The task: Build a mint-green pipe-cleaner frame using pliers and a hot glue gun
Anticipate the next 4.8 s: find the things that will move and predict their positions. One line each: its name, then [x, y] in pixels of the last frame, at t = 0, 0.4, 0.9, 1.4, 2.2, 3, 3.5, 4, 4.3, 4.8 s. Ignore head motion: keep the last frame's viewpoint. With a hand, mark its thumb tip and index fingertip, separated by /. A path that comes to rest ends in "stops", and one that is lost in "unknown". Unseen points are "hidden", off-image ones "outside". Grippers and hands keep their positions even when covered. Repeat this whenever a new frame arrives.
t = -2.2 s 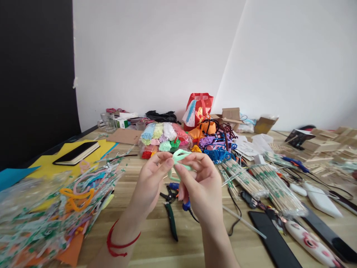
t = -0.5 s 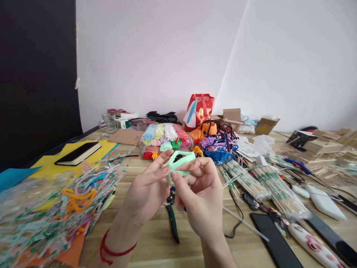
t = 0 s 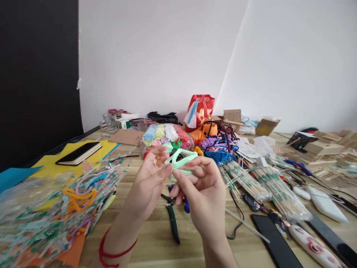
mint-green pipe-cleaner frame: [181, 162] [182, 162] [181, 164] [181, 165] [177, 165] [178, 163] [176, 165] [176, 168] stops
left hand: [172, 164]/[164, 149] [175, 165]/[169, 152] [175, 168]/[174, 154] [173, 172]/[175, 150] [170, 169]/[172, 150] [172, 169]/[174, 152] [171, 170]/[174, 152] [172, 171]/[180, 156] [172, 171]/[180, 156] [172, 174]/[183, 158]
right hand: [178, 170]/[192, 168] [178, 171]/[198, 171] [179, 174]/[201, 178] [178, 176]/[199, 179] [175, 175]/[192, 174] [173, 178]/[189, 174] [175, 177]/[193, 173] stops

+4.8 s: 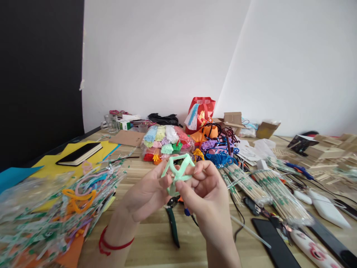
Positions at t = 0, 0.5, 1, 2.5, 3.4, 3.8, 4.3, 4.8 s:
mint-green pipe-cleaner frame: [177, 170] [173, 171] [176, 171] [179, 163] [177, 162] [176, 158] [179, 152] [172, 154]
left hand: [175, 176]/[185, 160] [158, 152]/[159, 149] [169, 165]/[171, 170] [172, 165]/[175, 157] [167, 157]/[169, 154] [166, 161]/[174, 156] [172, 161]/[168, 149] [169, 174]/[151, 147]
right hand: [178, 181]/[196, 177] [184, 174]/[195, 168] [182, 170]/[188, 163] [182, 167]/[184, 152] [192, 162]/[192, 155] [189, 170]/[193, 157] [179, 174]/[190, 169] [178, 181]/[173, 174]

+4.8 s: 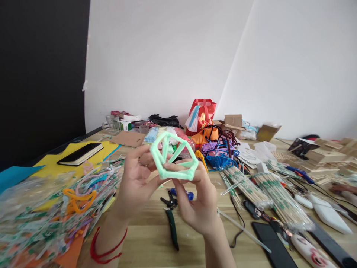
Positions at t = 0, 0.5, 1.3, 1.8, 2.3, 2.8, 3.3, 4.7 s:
mint-green pipe-cleaner frame: [173, 156] [168, 160] [169, 161] [166, 155] [174, 158] [165, 160] [165, 159] [175, 162]
left hand: [169, 176]/[152, 148] [166, 175]/[164, 158] [167, 176]/[163, 157] [166, 163]/[162, 180] [151, 151]/[151, 153] [172, 163]/[172, 162] [166, 158]/[168, 164] [181, 173]/[179, 187]
right hand: [179, 183]/[174, 176] [176, 183]/[169, 177] [174, 177]/[173, 173] [170, 174]/[169, 166] [188, 164]/[190, 175] [188, 155]/[179, 170] [175, 168]/[172, 162] [191, 162]/[191, 169]

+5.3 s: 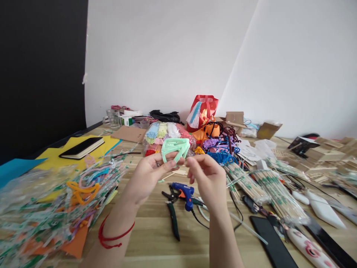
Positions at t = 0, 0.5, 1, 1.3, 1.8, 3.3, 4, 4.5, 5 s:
mint-green pipe-cleaner frame: [175, 150] [174, 150] [176, 153] [177, 152] [183, 144] [185, 151] [175, 160] [168, 152] [170, 153]
left hand: [181, 162]/[184, 155] [182, 161]/[182, 158] [182, 158]/[182, 159] [179, 157]/[182, 154] [180, 160]/[185, 155] [174, 156]/[177, 157] [180, 159]/[184, 158] [182, 161]/[184, 158] [182, 162]/[184, 158]
right hand: [191, 159]/[188, 165] [184, 163]/[179, 163] [201, 156]/[198, 157] [191, 160]/[188, 160] [190, 157]/[184, 152] [190, 156]/[193, 161] [188, 161]/[193, 158] [188, 162]/[182, 160] [190, 161]/[184, 160]

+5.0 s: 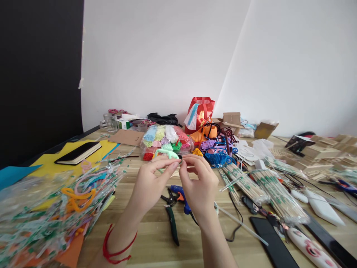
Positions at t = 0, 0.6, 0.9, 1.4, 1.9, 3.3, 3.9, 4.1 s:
right hand: [186, 164]/[180, 162] [183, 167]/[179, 168] [184, 167]/[181, 167] [184, 167]/[183, 169] [190, 165]/[188, 165] [188, 166]/[185, 168] [183, 165]/[185, 167] [182, 166]/[183, 169]

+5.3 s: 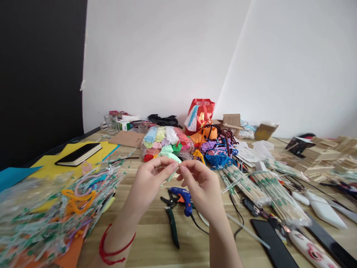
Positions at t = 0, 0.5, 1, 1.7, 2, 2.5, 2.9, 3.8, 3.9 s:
mint-green pipe-cleaner frame: [170, 160] [172, 156] [176, 149] [172, 162] [170, 164] [175, 168] [173, 166] [169, 167] [169, 167]
left hand: [178, 165]/[178, 166] [176, 163]/[174, 153] [174, 167]/[179, 163] [164, 158]/[163, 143] [169, 165]/[171, 151] [174, 174]/[177, 156] [174, 172]/[174, 153] [168, 169]/[172, 153] [168, 170]/[172, 152]
right hand: [181, 168]/[178, 170] [185, 164]/[179, 170] [177, 167]/[177, 161] [184, 164]/[180, 173] [180, 167]/[175, 163] [179, 171]/[173, 166] [178, 167]/[173, 162] [175, 172]/[170, 161] [176, 172]/[170, 162]

